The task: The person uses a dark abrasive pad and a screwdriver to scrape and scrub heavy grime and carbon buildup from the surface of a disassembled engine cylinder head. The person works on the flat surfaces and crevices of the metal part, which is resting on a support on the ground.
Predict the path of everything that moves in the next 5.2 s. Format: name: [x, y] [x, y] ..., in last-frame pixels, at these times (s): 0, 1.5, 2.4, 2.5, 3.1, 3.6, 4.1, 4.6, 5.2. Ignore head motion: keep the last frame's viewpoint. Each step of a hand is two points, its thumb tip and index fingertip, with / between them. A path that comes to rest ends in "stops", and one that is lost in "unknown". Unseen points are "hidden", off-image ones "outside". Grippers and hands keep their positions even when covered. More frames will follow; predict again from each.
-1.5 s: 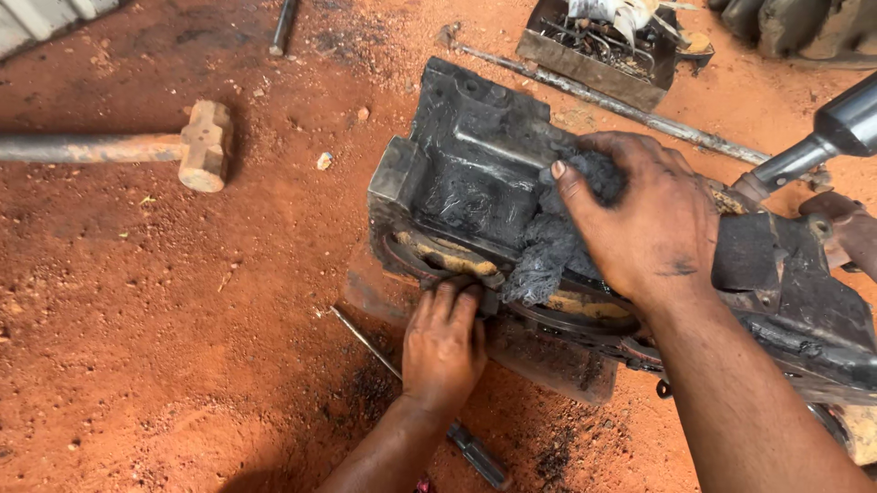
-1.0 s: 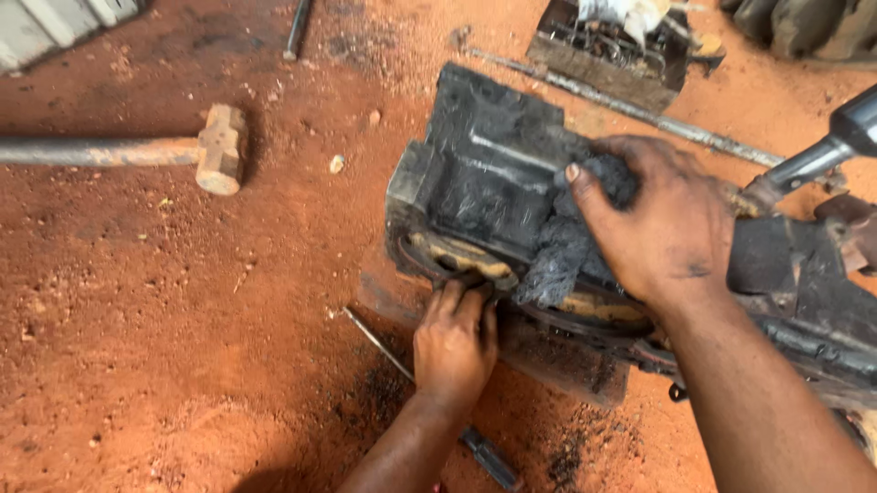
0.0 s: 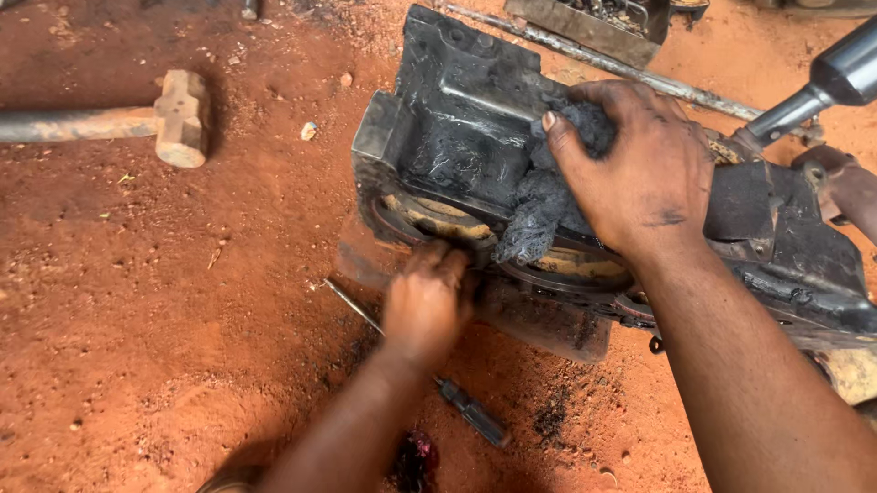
small dark abrasive pad: [469, 266] hidden [483, 278] [478, 275] [482, 267] [483, 269] hidden hidden [485, 274]
grimy black engine cylinder head: [607, 205] [601, 211] [594, 222] [587, 216] [593, 217] [595, 209] [593, 210] [591, 209] [597, 218]
left hand: [463, 281]/[466, 257] [436, 282]/[442, 265] [489, 279]/[499, 253] [482, 283]/[490, 263] [486, 274]/[494, 241] [489, 289]/[494, 257] [441, 281]/[441, 261] [452, 290]/[469, 267] [481, 275]/[491, 248]
right hand: [551, 133]/[584, 105] [556, 127]/[593, 98] [551, 133]/[592, 111] [553, 134]/[592, 112] [555, 134]/[590, 114] [566, 130]/[599, 109] [561, 123]/[596, 104] [569, 125]/[601, 107] [568, 129]/[611, 114]

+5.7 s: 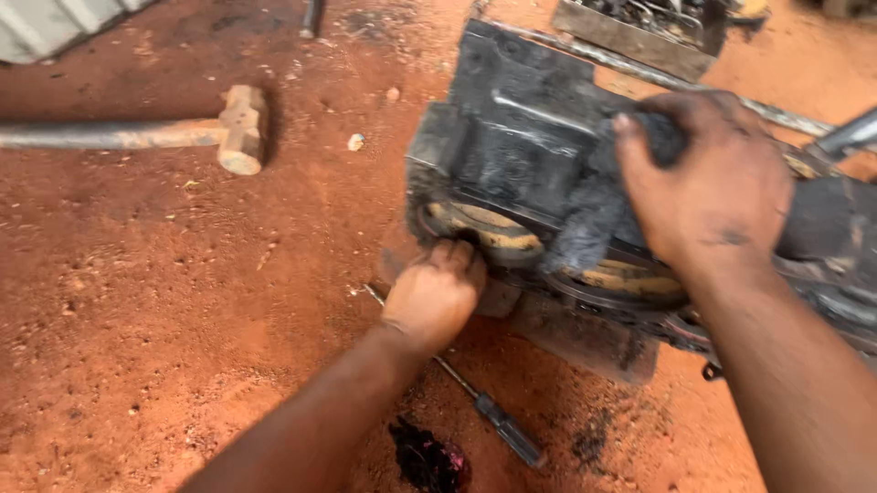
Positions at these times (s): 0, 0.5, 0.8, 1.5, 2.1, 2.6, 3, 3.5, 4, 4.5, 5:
small dark abrasive pad: hidden hidden hidden hidden [531, 283] [525, 286] [521, 288] [516, 290] [518, 273] stops
crumpled dark grey rag: [603, 194] [601, 190] [607, 197] [600, 188] [605, 191] [606, 175] [603, 174] [595, 194] stops
left hand: [458, 282]/[468, 257] [485, 298]/[495, 268] [454, 298]/[463, 280] [452, 285]/[469, 264] [532, 302]/[533, 262] [507, 283]/[500, 254] [478, 294]/[486, 270] [522, 298]/[530, 267] [495, 302]/[517, 268] [493, 296]/[518, 262] [502, 291]/[524, 253]
right hand: [622, 127]/[654, 118] [626, 129]/[662, 114] [633, 130]/[663, 118] [632, 125]/[668, 113] [637, 120]/[670, 111] [646, 109]/[665, 94] [648, 115]/[662, 99] [631, 128]/[655, 120] stops

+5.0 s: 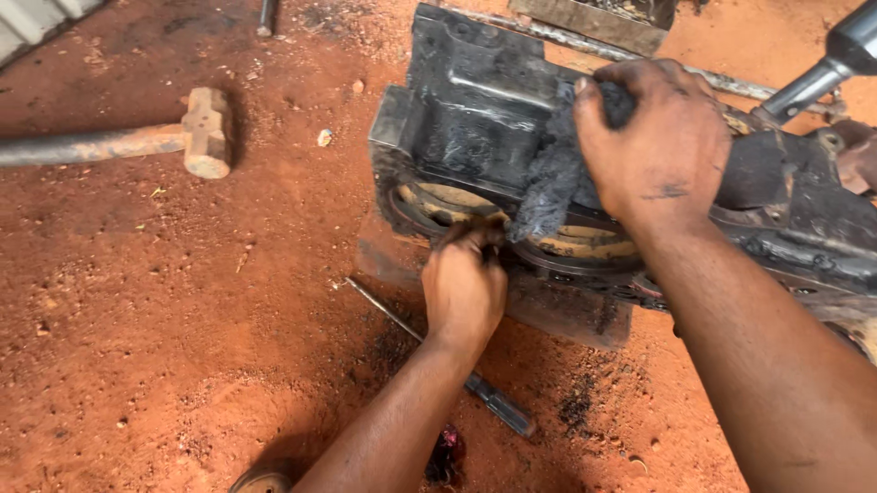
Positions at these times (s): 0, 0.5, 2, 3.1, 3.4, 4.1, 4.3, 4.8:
small dark abrasive pad: [488, 249] [480, 248] [490, 255] hidden hidden [449, 278] [449, 273] [459, 276]
grimy black engine cylinder head: [617, 185] [607, 183] [612, 184] [603, 182] stops
left hand: [476, 265]/[496, 226] [475, 270]/[479, 238] [491, 265]/[508, 235] [472, 281]/[487, 242] [467, 280]/[471, 248] [466, 281]/[459, 270] [466, 273]/[462, 269] [454, 288]/[441, 241]

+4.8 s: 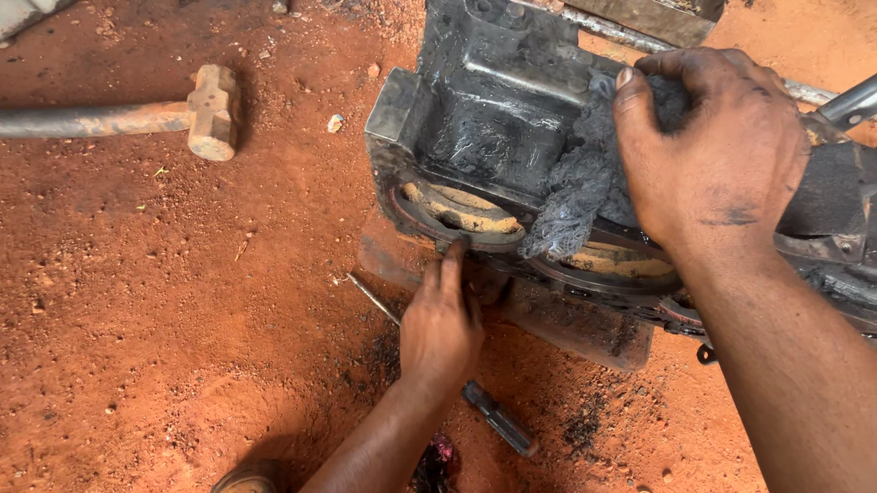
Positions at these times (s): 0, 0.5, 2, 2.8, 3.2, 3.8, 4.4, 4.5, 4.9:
small dark abrasive pad: [467, 281] [485, 282] [471, 281] [462, 291] [460, 284] [494, 268] [476, 270] [494, 267] [493, 266]
left hand: [461, 294]/[450, 243] [489, 297]/[469, 238] [476, 283]/[462, 241] [469, 294]/[446, 273] [471, 283]/[440, 245] [499, 286]/[497, 255] [486, 281]/[485, 255] [502, 272]/[507, 246] [502, 275]/[507, 245]

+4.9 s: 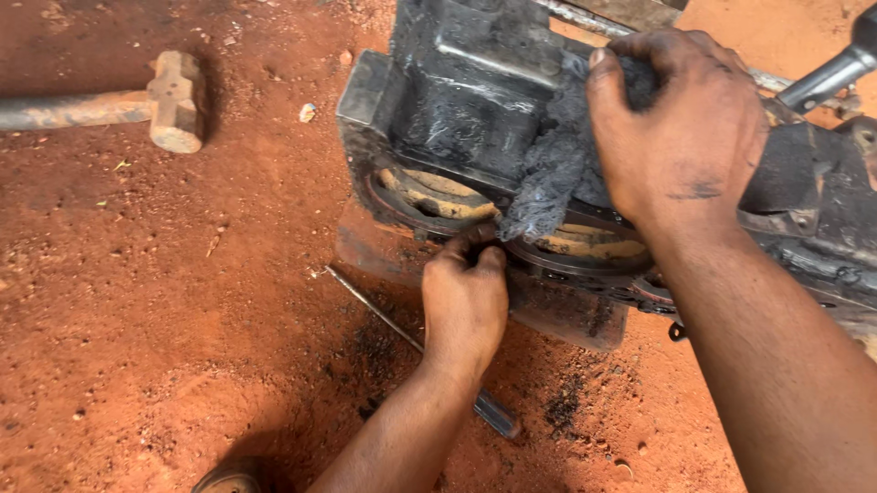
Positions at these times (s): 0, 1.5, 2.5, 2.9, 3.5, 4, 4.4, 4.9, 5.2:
small dark abrasive pad: [477, 251] [459, 251] [469, 255] [464, 256] [441, 254] [472, 255] [470, 286] [466, 232] [463, 239]
left hand: [486, 258]/[491, 229] [462, 257]/[471, 231] [475, 256]/[482, 230] [477, 256]/[481, 232] [454, 259]/[445, 233] [480, 263]/[474, 224] [482, 287]/[479, 272] [452, 241]/[453, 222] [476, 233]/[476, 218]

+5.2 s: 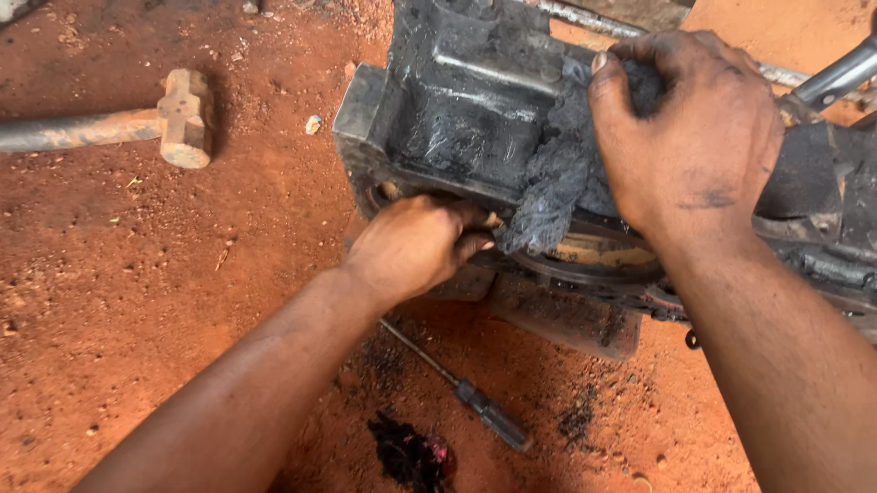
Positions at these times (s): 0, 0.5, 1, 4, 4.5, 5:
small dark abrasive pad: [465, 250] [459, 261] [454, 271] hidden hidden hidden
crumpled dark grey rag: [562, 159] [563, 161] [569, 169] [620, 186] [615, 192] [609, 194]
grimy black engine cylinder head: [615, 181] [612, 180] [616, 189] [605, 176] [649, 204] [659, 210]
left hand: [478, 245]/[478, 228] [475, 243]/[479, 231] [459, 270]/[447, 244] [476, 289]/[458, 252] [453, 303]/[460, 269] [475, 284]/[474, 258]
right hand: [615, 73]/[637, 57] [613, 77]/[634, 59] [621, 78]/[640, 63] [675, 90]/[684, 87] [650, 110]/[677, 102] [647, 107]/[670, 95]

